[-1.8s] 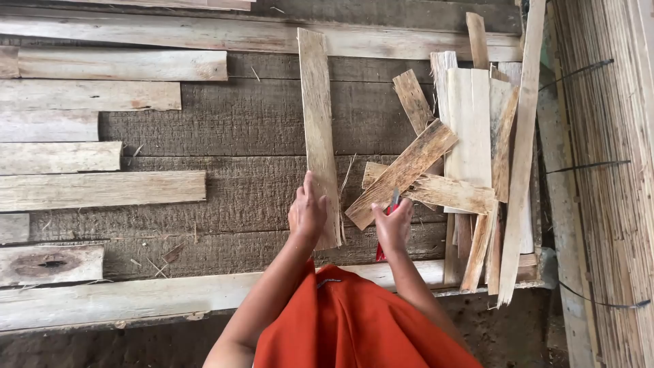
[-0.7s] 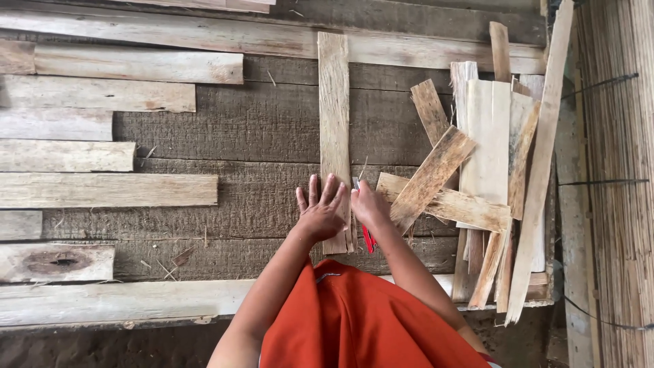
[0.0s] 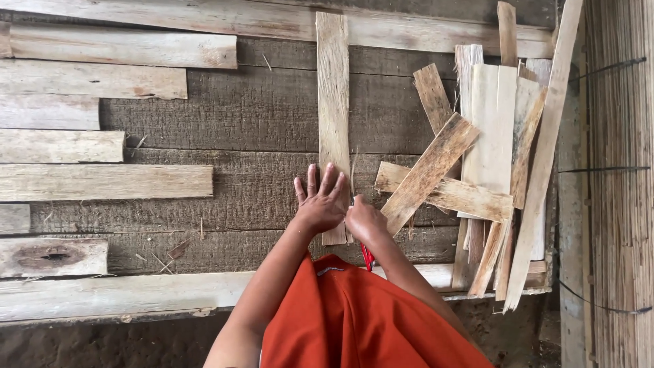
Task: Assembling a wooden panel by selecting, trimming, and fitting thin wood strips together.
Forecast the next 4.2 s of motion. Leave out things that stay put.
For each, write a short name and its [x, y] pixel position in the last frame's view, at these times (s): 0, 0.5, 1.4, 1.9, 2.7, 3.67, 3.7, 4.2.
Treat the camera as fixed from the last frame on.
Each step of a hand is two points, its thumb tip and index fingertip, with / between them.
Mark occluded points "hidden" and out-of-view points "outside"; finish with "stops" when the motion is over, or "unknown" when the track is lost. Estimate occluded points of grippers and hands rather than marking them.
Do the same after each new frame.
red utility knife: [363, 235] [369, 243] [366, 238] [366, 230] [367, 216] [365, 231] [363, 229] hidden
right hand: [350, 211]/[356, 204] [354, 217]/[357, 215] [351, 215]/[356, 213] [355, 240]/[359, 239] [356, 190]/[360, 191] [351, 206]/[356, 204] [351, 203]/[356, 200] [355, 240]/[357, 237]

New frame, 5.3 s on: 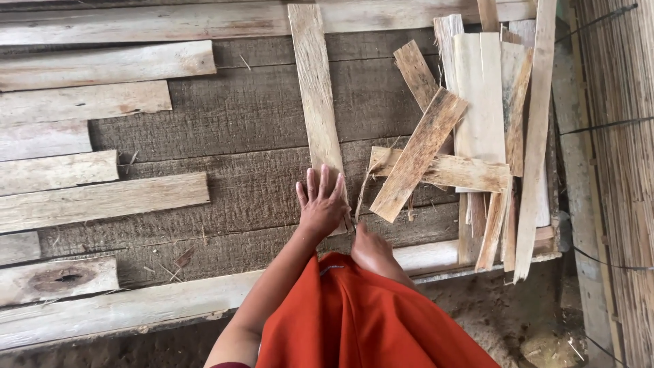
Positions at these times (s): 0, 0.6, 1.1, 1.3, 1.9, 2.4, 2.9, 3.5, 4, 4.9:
long pale wood strip: [319, 121] [321, 121] [321, 125] [325, 125] [296, 110] [349, 105] [415, 115] [404, 68] [164, 190] [246, 243]
red utility knife: hidden hidden hidden hidden [382, 206] [375, 220] [378, 209] stops
left hand: [351, 211]/[342, 176] [351, 211]/[343, 177] [328, 189]/[308, 158] [330, 185]/[329, 176] [314, 180]/[309, 167] [342, 204]/[340, 187] [337, 214]/[337, 196] [303, 220]/[304, 212] [200, 254]/[182, 250] [93, 287]/[74, 269]
right hand: [356, 240]/[360, 237] [355, 243]/[360, 239] [358, 236]/[360, 235] [356, 234]/[359, 233] [379, 199]/[384, 184] [357, 206]/[361, 206] [376, 179]/[381, 170] [363, 155]/[373, 136] [236, 216]/[217, 201] [246, 220]/[259, 230]

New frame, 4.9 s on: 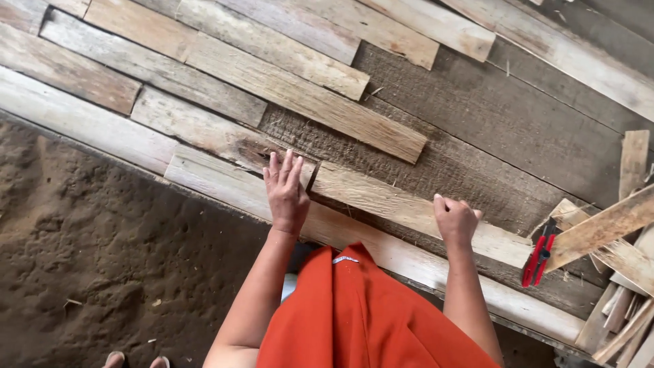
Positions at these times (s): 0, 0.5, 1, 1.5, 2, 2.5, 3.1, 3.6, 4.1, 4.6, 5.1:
left hand: [297, 181]/[302, 157] [314, 182]/[308, 157] [314, 182]/[309, 157] [313, 183]/[308, 157] [312, 184]/[308, 157] [312, 185]/[310, 157] [311, 185]/[310, 157] [312, 185]/[311, 157] [328, 188]/[333, 160] [370, 215]/[377, 189] [371, 216]/[376, 189]
right hand: [438, 198]/[438, 213] [430, 203]/[433, 217] [374, 209]/[381, 190] [375, 204]/[375, 191] [374, 203]/[374, 190] [369, 209]/[374, 190] [365, 221]/[375, 190] [364, 221]/[375, 189] [378, 212]/[386, 192] [383, 217]/[401, 198] [387, 216]/[402, 199]

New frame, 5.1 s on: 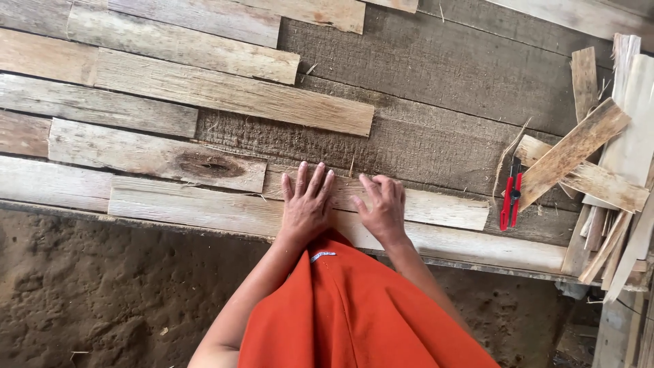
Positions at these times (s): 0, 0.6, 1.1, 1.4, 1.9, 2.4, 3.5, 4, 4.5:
left hand: [335, 201]/[333, 173] [335, 202]/[334, 174] [335, 201]/[333, 174] [335, 201]/[334, 173] [334, 200]/[332, 173] [335, 200]/[332, 173] [257, 175]/[248, 150] stops
right hand: [353, 198]/[363, 177] [385, 184]/[403, 191] [349, 201]/[359, 175] [345, 205]/[354, 174] [339, 210]/[351, 175] [340, 210]/[351, 175] [279, 201]/[274, 171] stops

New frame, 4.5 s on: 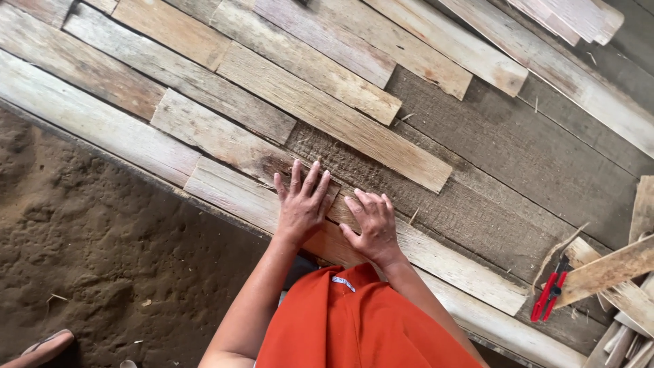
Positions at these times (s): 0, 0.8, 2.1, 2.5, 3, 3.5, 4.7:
long pale wood strip: [425, 255] [417, 253] [395, 245] stops
red utility knife: [551, 289] [551, 289] [559, 289] [609, 307] [602, 308] [606, 285] outside
brown speckled wood strip: [609, 272] [609, 272] [609, 272] [623, 277] [630, 254] [621, 236] outside
short ragged wood strip: [620, 289] [620, 289] [620, 289] [620, 289] [620, 289] [631, 298] outside
left hand: [329, 198]/[330, 174] [388, 247]/[399, 217] [529, 311]/[534, 304] [569, 315]/[575, 295] [570, 286]/[575, 277] [565, 263]/[560, 255] outside
right hand: [342, 226]/[346, 199] [406, 246]/[419, 231] [535, 304]/[559, 294] [590, 324]/[589, 314] [586, 315]/[590, 321] [596, 294]/[614, 303] outside

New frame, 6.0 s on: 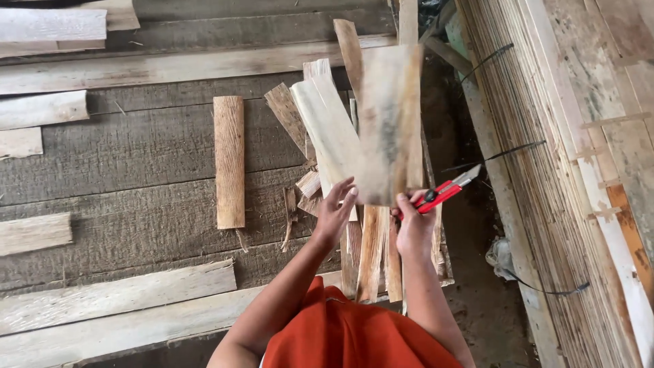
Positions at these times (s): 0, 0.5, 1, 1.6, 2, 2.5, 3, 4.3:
red utility knife: [437, 194] [305, 204] [221, 189] [247, 172] [211, 185] stops
brown speckled wood strip: [230, 162] [230, 162] [181, 167] [212, 148] [165, 160] [162, 153] stops
wide dark-stained wood strip: [390, 125] [224, 160] [185, 183] [223, 165] [230, 154] [233, 152] stops
left hand: [358, 191]/[354, 178] [223, 211]/[215, 198] [176, 226]/[167, 213] [207, 208]/[195, 190] [203, 196]/[192, 172] [202, 194]/[192, 164] [202, 191]/[193, 163] [202, 187]/[191, 164]
right hand: [400, 194]/[413, 204] [289, 214]/[295, 221] [209, 204]/[242, 181] [242, 192]/[264, 165] [219, 204]/[226, 170] stops

